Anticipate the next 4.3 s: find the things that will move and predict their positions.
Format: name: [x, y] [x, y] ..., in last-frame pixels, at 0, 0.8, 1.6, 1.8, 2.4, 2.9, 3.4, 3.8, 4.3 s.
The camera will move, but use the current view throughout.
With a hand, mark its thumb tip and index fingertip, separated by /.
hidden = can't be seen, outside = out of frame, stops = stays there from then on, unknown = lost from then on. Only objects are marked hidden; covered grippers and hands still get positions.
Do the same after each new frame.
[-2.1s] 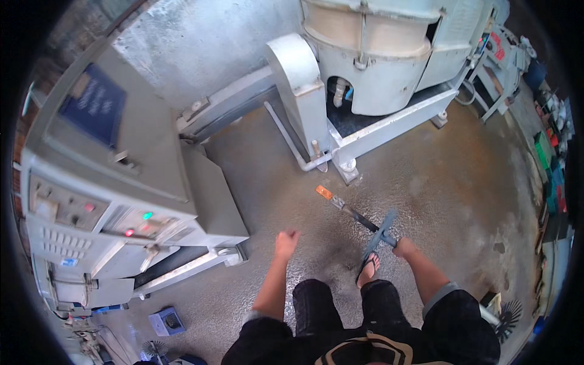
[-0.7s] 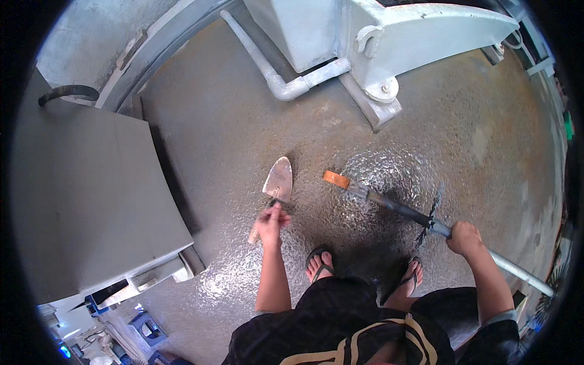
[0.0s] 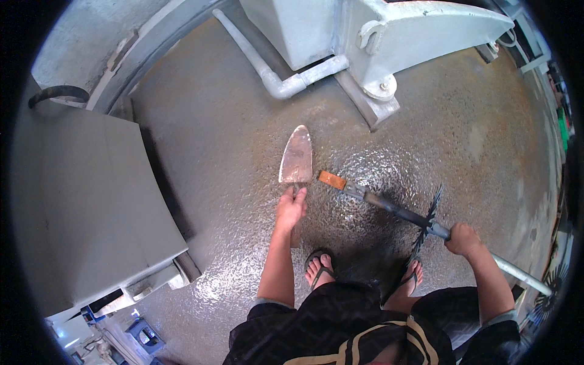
pointed metal trowel with wooden handle: [296, 170] [310, 164] [310, 164] [307, 166] [312, 176] [309, 178] [309, 173] [322, 175] [312, 177]
left hand: [304, 188]/[301, 194] [315, 177]/[314, 184] [315, 179]/[313, 186] [311, 181]/[308, 187] [313, 191]/[310, 198] [311, 196]/[307, 202] [313, 197]/[300, 198] [319, 200]/[307, 199] [312, 204]/[300, 201]

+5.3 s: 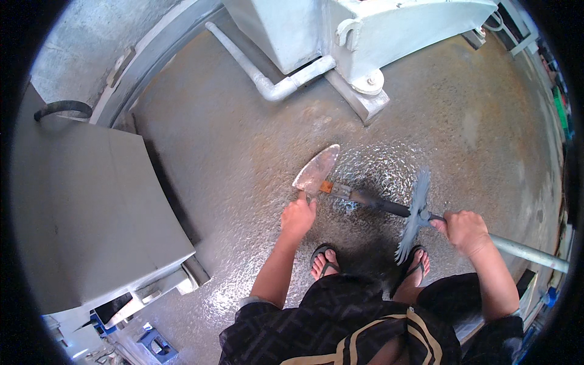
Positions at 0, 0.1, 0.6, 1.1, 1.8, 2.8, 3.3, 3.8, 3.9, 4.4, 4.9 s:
pointed metal trowel with wooden handle: [312, 178] [301, 176] [296, 169] [304, 173] [298, 176] [296, 176] [295, 180] [296, 183] [292, 181] [295, 181] [300, 178]
left hand: [310, 201]/[299, 199] [306, 193]/[300, 196] [304, 184]/[302, 186] [309, 185]/[306, 189] [309, 189]/[309, 195] [308, 188]/[309, 192] [305, 191]/[308, 196] [305, 194]/[308, 201] [304, 193]/[307, 201] [308, 193]/[311, 200] [309, 185]/[314, 192]

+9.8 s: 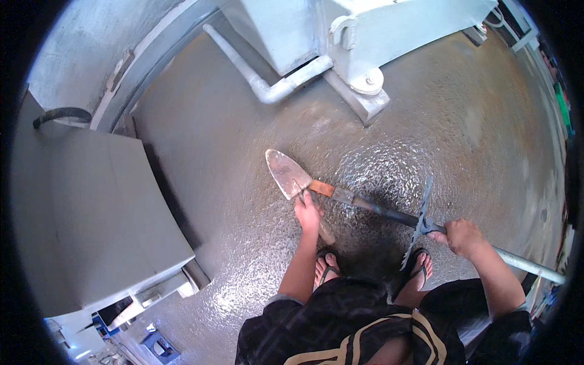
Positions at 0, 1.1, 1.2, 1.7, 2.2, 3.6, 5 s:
pointed metal trowel with wooden handle: [293, 182] [280, 186] [277, 185] [292, 178] [289, 183] [296, 178] [291, 176]
left hand: [309, 190]/[313, 196] [293, 191]/[298, 195] [291, 190]/[295, 194] [306, 190]/[308, 192] [304, 194]/[308, 199] [308, 189]/[311, 193] [303, 187]/[306, 191]

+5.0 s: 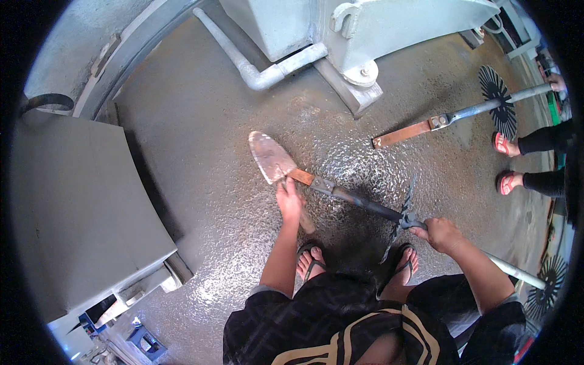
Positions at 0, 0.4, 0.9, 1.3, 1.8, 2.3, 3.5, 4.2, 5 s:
pointed metal trowel with wooden handle: [277, 166] [294, 176] [275, 171] [279, 167] [273, 164] [259, 167] [258, 173] [265, 178] [280, 180]
metal rod with finned discs and short copper tip: [415, 224] [417, 225] [413, 222] [413, 224] [410, 224] [414, 225] [561, 240] hidden hidden
left hand: [290, 178]/[292, 182] [307, 190]/[310, 195] [290, 183]/[293, 187] [291, 179]/[295, 184] [285, 175]/[289, 179] [271, 174]/[275, 179] [269, 183]/[273, 186] [274, 189]/[279, 194] [290, 195]/[291, 200]
right hand: [412, 232]/[430, 234] [412, 232]/[430, 233] [409, 231]/[428, 232] [409, 231]/[428, 232] [406, 232]/[426, 235] [408, 232]/[426, 233] [554, 235]/[551, 240] [564, 212]/[562, 221] [468, 126]/[465, 114]

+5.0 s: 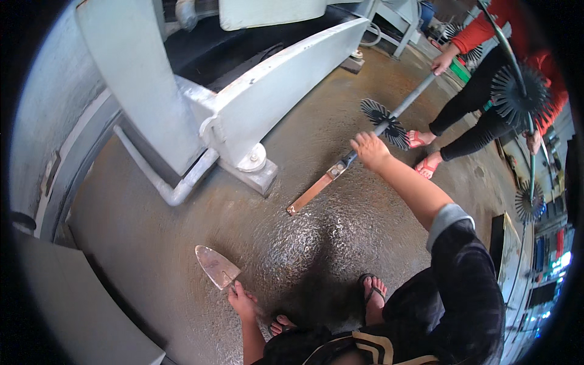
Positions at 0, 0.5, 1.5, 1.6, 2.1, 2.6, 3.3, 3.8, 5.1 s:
pointed metal trowel with wooden handle: [224, 273] [216, 286] [196, 300] [192, 300] [167, 322] [182, 316] [231, 271] [234, 272] [235, 279]
metal rod with finned discs and long copper tip: [383, 126] [378, 136] [319, 178] [317, 183] [293, 214] [320, 220] [387, 229] [375, 242] [376, 244]
left hand: [236, 282]/[240, 285] [227, 293]/[232, 299] [212, 302]/[212, 304] [208, 302]/[208, 304] [191, 320]/[189, 321] [207, 315]/[204, 316] [243, 280]/[248, 286] [245, 283]/[251, 289] [245, 290]/[251, 296]
right hand: [361, 152]/[355, 143] [357, 170]/[358, 164] [294, 226]/[292, 219] [288, 232]/[288, 226] [262, 258]/[260, 252] [277, 277]/[285, 256] [335, 260]/[352, 245] [325, 268]/[342, 255] [324, 272]/[341, 260]

